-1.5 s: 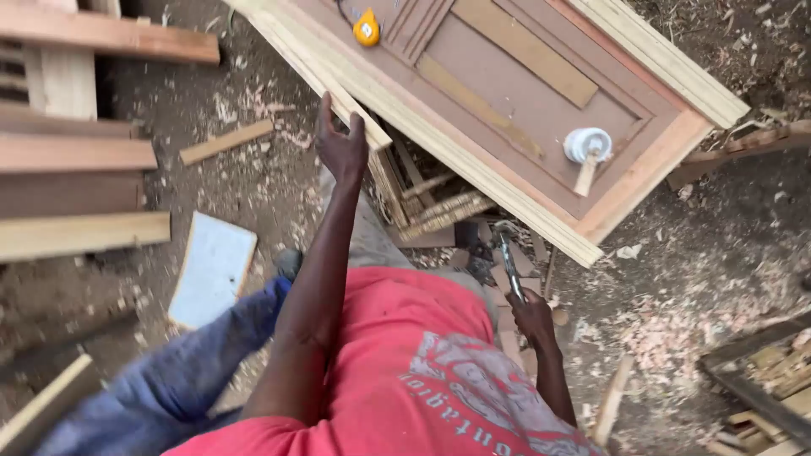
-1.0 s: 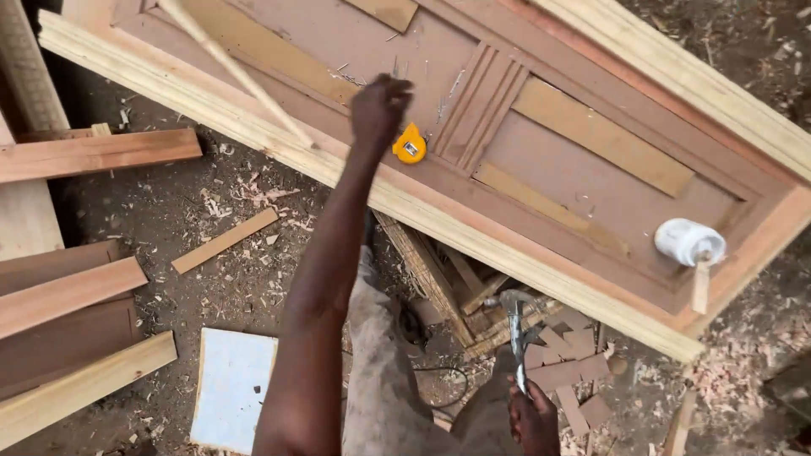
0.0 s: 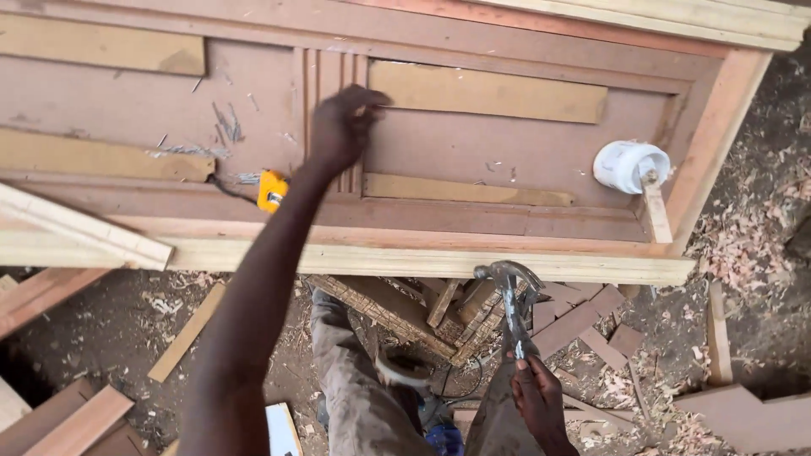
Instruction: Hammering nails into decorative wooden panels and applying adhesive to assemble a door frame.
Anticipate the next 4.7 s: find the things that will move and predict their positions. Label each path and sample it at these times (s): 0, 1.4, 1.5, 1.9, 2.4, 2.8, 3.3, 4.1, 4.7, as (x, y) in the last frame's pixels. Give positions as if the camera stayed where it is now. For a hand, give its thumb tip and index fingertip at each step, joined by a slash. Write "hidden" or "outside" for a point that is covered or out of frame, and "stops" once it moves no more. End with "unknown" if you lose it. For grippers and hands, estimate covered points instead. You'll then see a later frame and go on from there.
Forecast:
steel claw hammer: (513, 310) (474, 130) (479, 129) (434, 125) (494, 177) (503, 183) (513, 187) (547, 149) (580, 144)
left hand: (376, 109)/(389, 102) (405, 125)/(406, 76) (394, 105)/(389, 92) (390, 100)/(380, 90) (393, 105)/(391, 91) (397, 151)/(399, 146) (399, 142)/(393, 148) (480, 90)/(483, 96) (447, 64)/(460, 52)
right hand: (521, 363)/(504, 355) (465, 185)/(462, 183) (472, 189)/(461, 187) (429, 175)/(424, 185) (471, 219)/(457, 226) (479, 224)/(469, 222) (487, 226)/(476, 222) (522, 196)/(548, 173) (542, 192)/(574, 170)

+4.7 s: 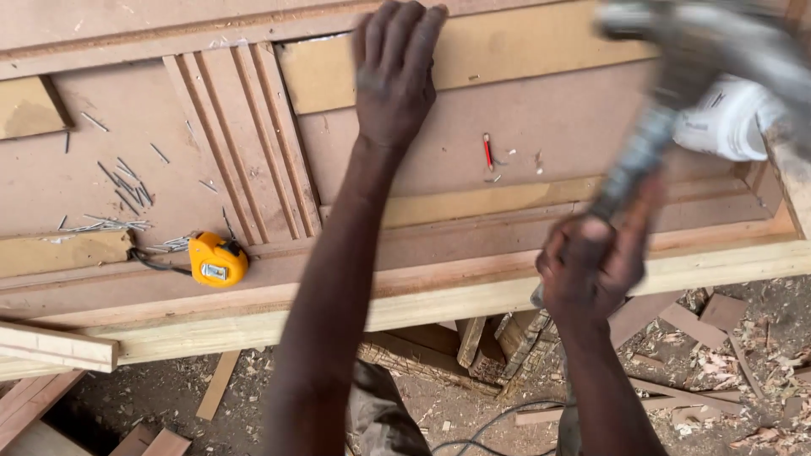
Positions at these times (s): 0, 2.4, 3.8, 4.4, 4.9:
steel claw hammer: (656, 127) (548, 117) (555, 182) (556, 181) (456, 153)
right hand: (592, 223)/(648, 175) (539, 199)/(567, 162) (497, 247)/(553, 208) (496, 244)/(558, 206) (438, 235)/(476, 187)

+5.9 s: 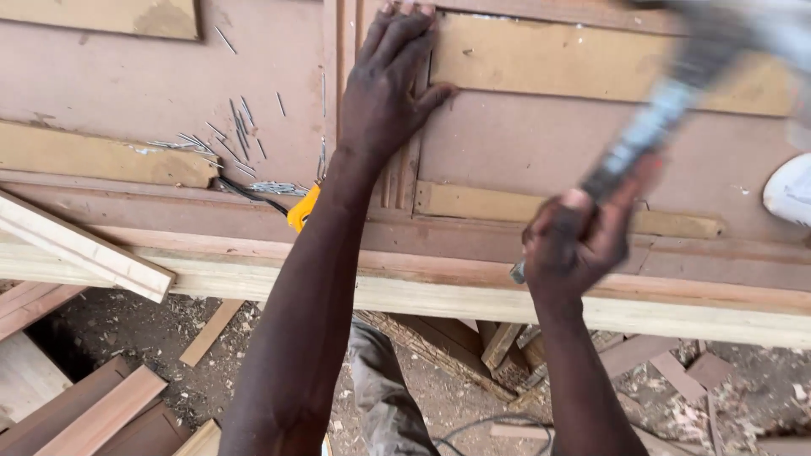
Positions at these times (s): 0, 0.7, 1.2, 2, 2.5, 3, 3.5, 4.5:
steel claw hammer: (661, 114) (511, 96) (514, 86) (718, 206) (577, 201) (591, 217) (595, 218) (599, 217)
left hand: (457, 85)/(434, 29) (458, 84)/(434, 29) (463, 81)/(438, 19) (464, 79)/(415, 9) (457, 78)/(420, 13) (259, 157)/(257, 143) (276, 172)/(277, 170) (614, 34)/(615, 28)
right hand: (574, 192)/(640, 164) (487, 171)/(527, 129) (500, 169)/(539, 126) (664, 221)/(763, 185) (534, 259)/(586, 226) (530, 272)/(592, 237) (535, 276)/(598, 243) (541, 276)/(594, 244)

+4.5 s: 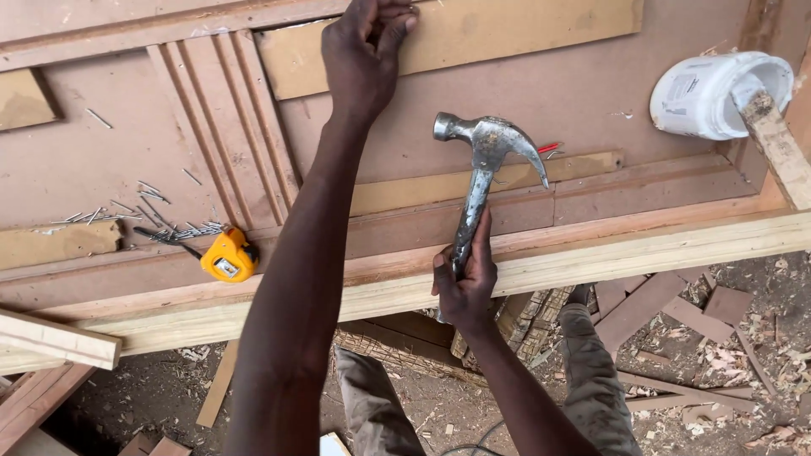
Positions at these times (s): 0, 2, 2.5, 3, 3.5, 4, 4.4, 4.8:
steel claw hammer: (480, 184) (439, 45) (441, 75) (611, 73) (477, 225) (441, 258) (425, 263) (425, 263)
yellow tape measure: (228, 257) (228, 257) (228, 257) (228, 257) (228, 257) (228, 257) (228, 257) (242, 265)
left hand: (412, 13)/(410, 7) outside (335, 22)/outside (333, 31)/(351, 9) (373, 32)/(377, 28) (262, 104)/(242, 75) (268, 306)/(198, 286) (271, 269)/(225, 264)
right hand: (441, 255)/(487, 211) (463, 135)/(484, 83) (470, 153)/(487, 109) (566, 176)/(570, 107) (467, 295)/(501, 251) (452, 302)/(474, 267) (461, 261)/(466, 250) (405, 254)/(408, 235)

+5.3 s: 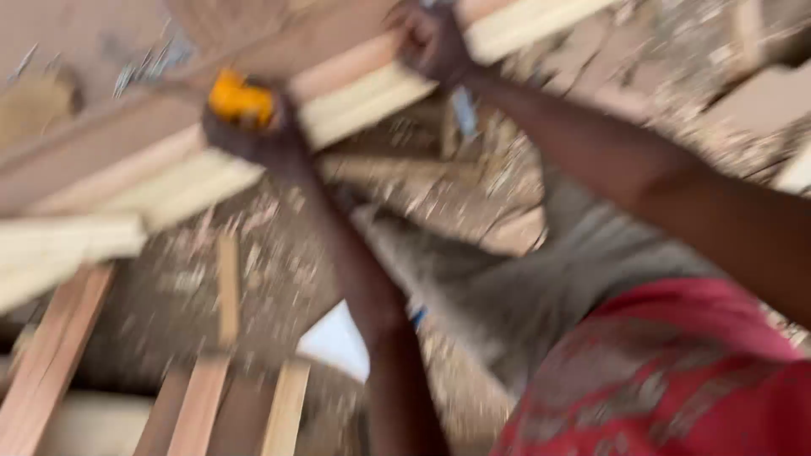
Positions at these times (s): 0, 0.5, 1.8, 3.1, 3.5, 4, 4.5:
yellow tape measure: (241, 99) (351, 123) hidden outside outside outside outside
small brown board offcut: hidden hidden (574, 42) outside outside outside outside
left hand: (259, 84)/(214, 100) (357, 114)/(325, 94) unknown
right hand: (394, 44)/(393, 41) (411, 11)/outside (576, 51)/(587, 60) outside outside outside outside

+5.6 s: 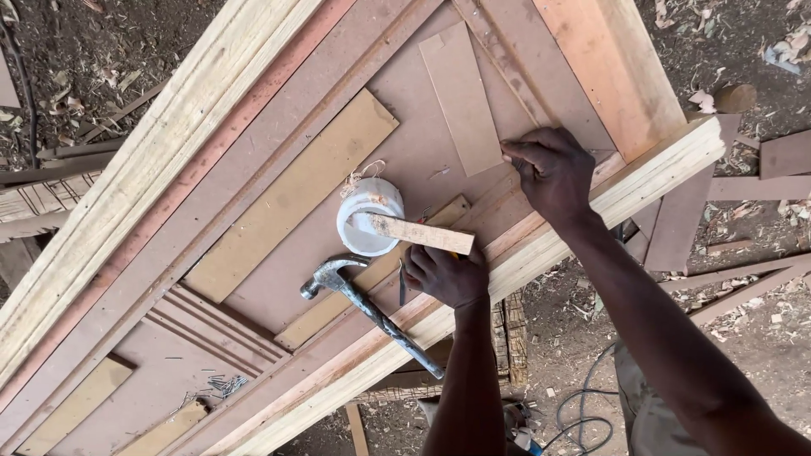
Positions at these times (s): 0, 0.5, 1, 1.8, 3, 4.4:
yellow tape measure: (454, 255) (454, 254) (454, 252) hidden hidden (482, 232)
small brown board offcut: (461, 99) (460, 100) (454, 97) (465, 91) (477, 81) (474, 125)
left hand: (464, 233)/(439, 246) (464, 234)/(439, 244) (461, 235)/(432, 237) (477, 227)/(430, 238) (449, 237)/(428, 237) (479, 198)/(467, 194)
right hand: (508, 150)/(501, 149) (510, 149)/(511, 148) (495, 116)/(429, 115) (452, 115)/(486, 91) (485, 151)/(478, 115) (619, 172)/(627, 169)

